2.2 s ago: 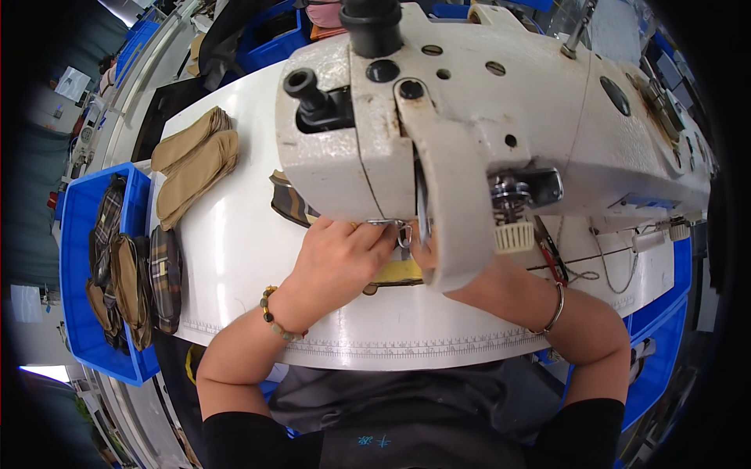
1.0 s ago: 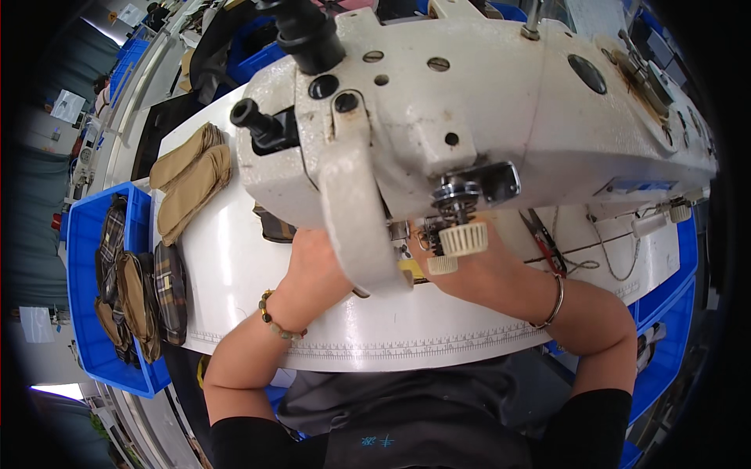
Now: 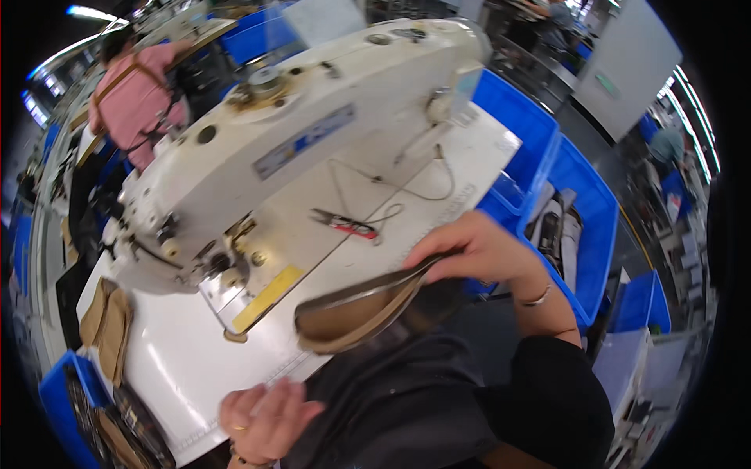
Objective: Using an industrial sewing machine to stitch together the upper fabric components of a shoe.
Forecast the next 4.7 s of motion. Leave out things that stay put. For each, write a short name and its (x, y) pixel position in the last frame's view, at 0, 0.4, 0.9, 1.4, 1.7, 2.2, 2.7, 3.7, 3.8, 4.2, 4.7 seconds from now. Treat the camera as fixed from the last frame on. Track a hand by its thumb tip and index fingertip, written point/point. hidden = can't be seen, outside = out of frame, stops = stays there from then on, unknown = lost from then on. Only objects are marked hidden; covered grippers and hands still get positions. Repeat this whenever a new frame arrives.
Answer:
plaid shoe upper with tan sole lining: (359, 313) (573, 228) hidden hidden hidden hidden hidden hidden hidden hidden hidden
tan oval fabric sole piece: (114, 332) (114, 332) (116, 324) (196, 346) (203, 334) stops
dark plaid fabric shoe upper: (120, 439) (120, 439) (120, 439) (120, 439) (120, 439) (126, 440) (120, 434) (261, 374) (266, 379) (271, 399) (205, 369)
left hand: (308, 398)/(290, 386) (133, 358)/(124, 352) (118, 317)/(116, 315) (210, 333)/(204, 332) (137, 381)/(126, 382) (121, 418)/(119, 423) (109, 425)/(120, 426) (269, 362)/(252, 361) (278, 373)/(260, 370) (263, 378)/(272, 374) (216, 323)/(222, 320)
right hand: (436, 280)/(418, 263) (607, 239)/(612, 226) (395, 264)/(374, 250) (293, 349)/(254, 334) (300, 349)/(257, 325) (289, 345)/(251, 320) (283, 359)/(240, 340) (280, 374)/(276, 365) (283, 384)/(277, 373) (308, 404)/(303, 388) (276, 360)/(259, 330)

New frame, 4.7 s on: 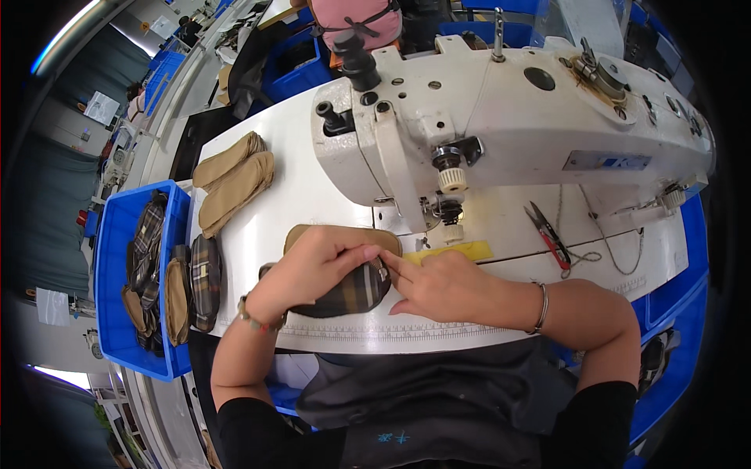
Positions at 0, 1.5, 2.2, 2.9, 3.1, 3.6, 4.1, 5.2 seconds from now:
tan oval fabric sole piece: (345, 237) (406, 236) (398, 233) hidden hidden hidden hidden hidden
dark plaid fabric shoe upper: (332, 287) (348, 267) (342, 267) (358, 258) (353, 253) (352, 253) (351, 253) (359, 231)
left hand: (371, 248)/(377, 247) (405, 236)/(391, 242) (388, 246)/(391, 241) (408, 236)/(391, 217) (407, 232)/(398, 216) (401, 234)/(400, 218) (403, 230)/(399, 213) (404, 207)/(401, 173)
right hand: (397, 311)/(400, 274) (426, 270)/(417, 260) (437, 279)/(419, 258) (429, 297)/(419, 278) (429, 295)/(418, 278) (435, 276)/(423, 259) (434, 279)/(423, 259) (435, 265)/(437, 261)

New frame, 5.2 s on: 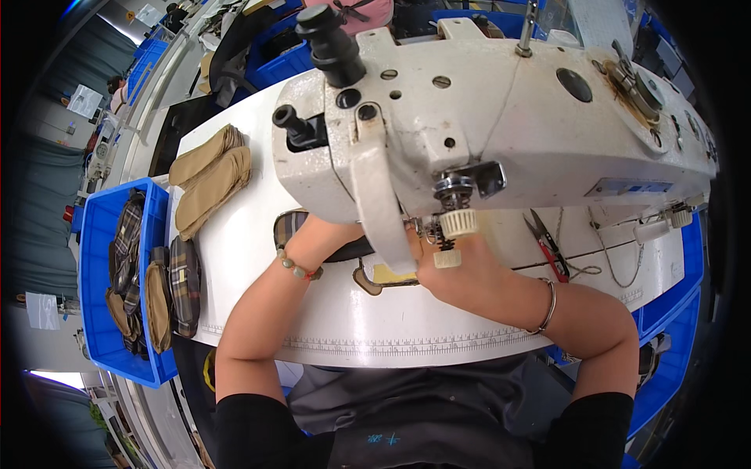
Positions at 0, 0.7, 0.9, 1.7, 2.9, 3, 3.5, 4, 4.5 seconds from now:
dark plaid fabric shoe upper: (343, 239) (341, 231) (349, 235) (324, 235) (324, 242) (323, 243) (321, 239) (321, 238) (345, 273)
left hand: (393, 207)/(390, 170) (396, 196)/(400, 161) (380, 202)/(384, 169) (393, 237)/(394, 223) (398, 241)/(396, 228) (397, 242)/(396, 228) (391, 234)/(394, 209) (391, 228)/(393, 200) (387, 225)/(392, 198)
right hand: (426, 272)/(427, 268) (420, 253)/(417, 239) (426, 254)/(412, 240) (427, 244)/(434, 247) (434, 251)/(428, 242) (441, 257)/(433, 247) (430, 257)/(418, 239) (426, 250)/(420, 240) (428, 257)/(418, 245)

